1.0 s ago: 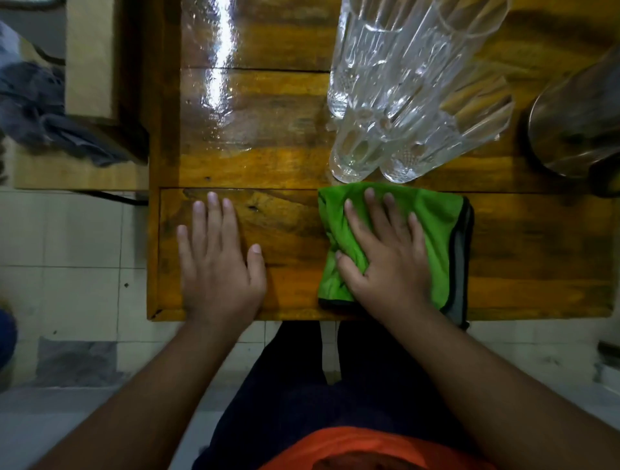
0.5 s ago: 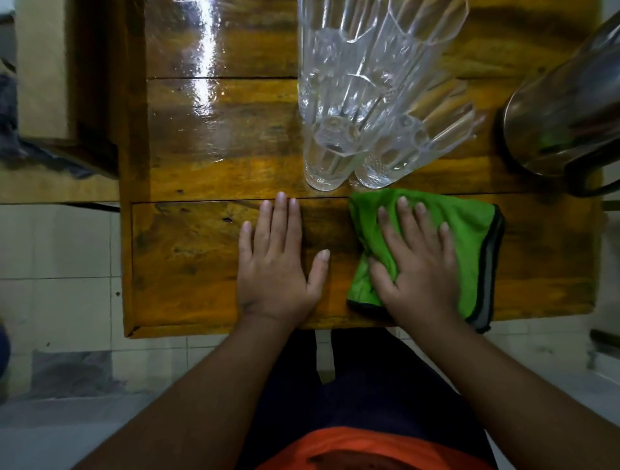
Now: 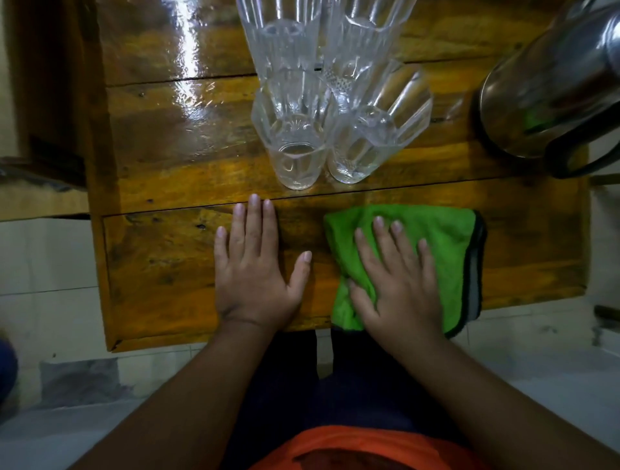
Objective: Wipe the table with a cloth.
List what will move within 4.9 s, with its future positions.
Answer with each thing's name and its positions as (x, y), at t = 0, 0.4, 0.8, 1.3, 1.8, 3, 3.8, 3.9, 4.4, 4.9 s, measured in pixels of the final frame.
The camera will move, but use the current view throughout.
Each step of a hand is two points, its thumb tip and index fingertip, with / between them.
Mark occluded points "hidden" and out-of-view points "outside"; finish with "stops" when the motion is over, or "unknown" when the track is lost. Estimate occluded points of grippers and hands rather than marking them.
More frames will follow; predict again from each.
green cloth with dark trim: (407, 266) (434, 253) (453, 224) (449, 265) (438, 265) (409, 277) (413, 256) (424, 273) (456, 260) (463, 218)
left hand: (303, 251)/(261, 203) (300, 250)/(263, 203) (352, 251)/(329, 206) (352, 252)/(327, 205) (351, 252)/(327, 205) (300, 248)/(272, 204) (298, 247)/(273, 205) (298, 249)/(272, 204) (355, 251)/(338, 203) (374, 251)/(352, 204)
right hand: (355, 283)/(363, 232) (383, 262)/(398, 212) (402, 214)/(417, 165) (399, 285)/(404, 231) (382, 280)/(385, 225) (350, 300)/(353, 246) (365, 275)/(373, 223) (375, 294)/(379, 241) (408, 278)/(412, 225) (415, 234)/(418, 179)

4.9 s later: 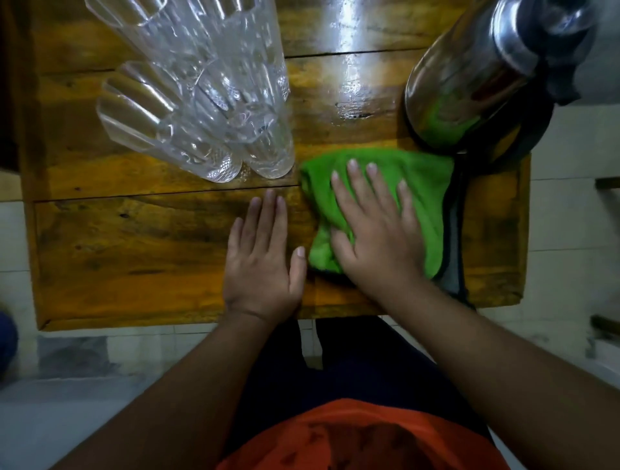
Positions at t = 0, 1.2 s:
green cloth with dark trim: (386, 218) (457, 243)
left hand: (297, 247)/(274, 199) (356, 236)/(340, 187)
right hand: (338, 231)/(342, 175) (405, 253)/(414, 199)

